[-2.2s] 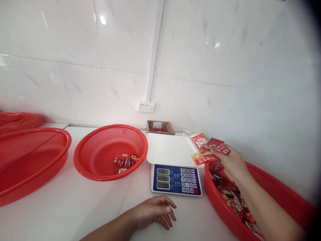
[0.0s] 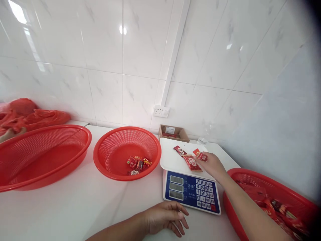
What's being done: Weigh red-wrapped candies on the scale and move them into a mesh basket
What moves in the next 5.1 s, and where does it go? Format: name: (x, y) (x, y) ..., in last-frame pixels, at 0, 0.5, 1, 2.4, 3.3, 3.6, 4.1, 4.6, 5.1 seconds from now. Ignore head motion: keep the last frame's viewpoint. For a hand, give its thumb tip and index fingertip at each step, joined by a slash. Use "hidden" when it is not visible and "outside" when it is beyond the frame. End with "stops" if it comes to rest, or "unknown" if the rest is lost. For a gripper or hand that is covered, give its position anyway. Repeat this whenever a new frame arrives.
small orange-red candy packet: (200, 155) (179, 165) stops
long red candy packet: hidden hidden hidden hidden hidden outside outside (199, 223) (198, 180)
dark red candy packet with white lettering: hidden hidden hidden hidden hidden hidden hidden outside (186, 229)
red candy packet with gold lettering: hidden hidden hidden hidden hidden hidden outside (223, 228) (218, 189)
left hand: (184, 216)/(187, 215) (184, 216)/(187, 215) (184, 217)/(187, 215) (186, 218)/(189, 217) (186, 218)/(189, 217) (186, 218)/(189, 217) (187, 219)/(189, 218) (186, 225)/(192, 211) (186, 229)/(189, 221)
right hand: (194, 157)/(198, 158) (191, 153)/(197, 153) (180, 155)/(185, 150) outside/(282, 224) unknown

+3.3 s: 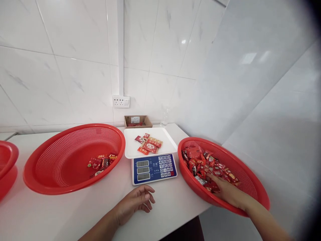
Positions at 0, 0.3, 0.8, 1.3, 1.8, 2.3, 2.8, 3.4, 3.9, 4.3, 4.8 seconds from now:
long red candy packet: hidden (213, 178) (224, 166) (161, 193) (158, 159) (143, 144) stops
dark red candy packet with white lettering: hidden hidden hidden (172, 202) (151, 203) (150, 203) (149, 202) (147, 198) (151, 209) (153, 203) (154, 203)
red candy packet with gold lettering: hidden hidden (245, 169) (175, 188) (171, 161) (164, 153) (164, 198) (160, 192) (159, 205) (157, 215) (157, 216)
left hand: (150, 194)/(153, 192) (150, 194)/(153, 192) (150, 195)/(153, 193) (148, 201)/(155, 186) (149, 204)/(153, 195) (149, 208)/(154, 194) (150, 208)/(150, 200) (147, 195)/(153, 190) (154, 216)/(154, 199) (152, 205)/(150, 198) (154, 201)/(152, 209)

